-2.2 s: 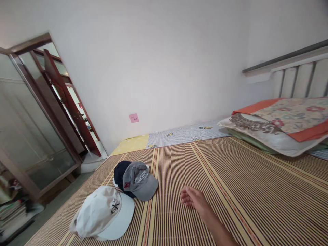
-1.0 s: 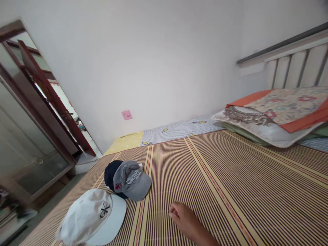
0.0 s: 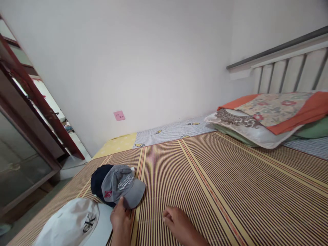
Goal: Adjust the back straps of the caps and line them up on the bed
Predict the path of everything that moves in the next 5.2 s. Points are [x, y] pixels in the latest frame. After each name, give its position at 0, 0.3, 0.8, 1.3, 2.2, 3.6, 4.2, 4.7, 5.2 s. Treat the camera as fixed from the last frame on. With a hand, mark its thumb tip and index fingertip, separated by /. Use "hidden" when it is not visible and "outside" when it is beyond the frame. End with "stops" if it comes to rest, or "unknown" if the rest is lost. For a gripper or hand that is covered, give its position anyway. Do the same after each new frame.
gray baseball cap: [122, 187] [129, 189] [171, 203] [172, 198] [179, 212] [184, 220] [183, 221] [183, 222] [183, 224]
left hand: [125, 196]/[123, 194] [129, 193]/[126, 188] [153, 191]/[157, 188] [160, 203]/[163, 205] [158, 201]/[157, 205] [168, 202]/[170, 206] stops
right hand: [165, 217]/[163, 222] [163, 209]/[163, 216] [182, 187]/[177, 187] [191, 198]/[184, 199] [198, 204]/[198, 208] [177, 192]/[177, 202] [173, 204]/[178, 215] [172, 204]/[178, 216] [171, 201]/[176, 213]

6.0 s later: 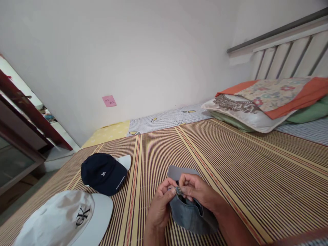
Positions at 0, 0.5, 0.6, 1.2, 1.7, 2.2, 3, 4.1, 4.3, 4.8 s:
gray baseball cap: [190, 208] [190, 208] [190, 207] [190, 208] [193, 209] [194, 207] [198, 201] stops
left hand: [176, 188]/[175, 189] [175, 186]/[174, 188] [175, 186]/[174, 188] [176, 185]/[175, 191] [184, 191]/[185, 200] [193, 199]/[190, 189] [194, 191]/[191, 192] [191, 185]/[193, 194] [191, 185]/[194, 192] [190, 183]/[193, 191]
right hand: [178, 187]/[183, 190] [179, 186]/[180, 185] [178, 185]/[180, 185] [181, 189]/[176, 186] [182, 180]/[183, 181] [188, 177]/[186, 180] [196, 187]/[195, 189] [198, 189]/[195, 193] [196, 186]/[192, 192] [191, 186]/[189, 187]

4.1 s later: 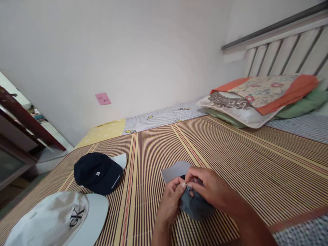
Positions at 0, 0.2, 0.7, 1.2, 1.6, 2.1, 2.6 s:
gray baseball cap: [192, 197] [192, 197] [191, 197] [189, 194] stops
left hand: [185, 181]/[187, 189] [185, 180]/[188, 187] [184, 179]/[187, 187] [181, 175]/[185, 180] [182, 177]/[181, 182] [179, 179]/[181, 180] [180, 193]/[180, 189]
right hand: [191, 184]/[189, 188] [190, 182]/[186, 187] [185, 182]/[183, 183] [184, 183]/[182, 182] [186, 177]/[185, 180] [187, 172]/[180, 172] [187, 175]/[189, 180]

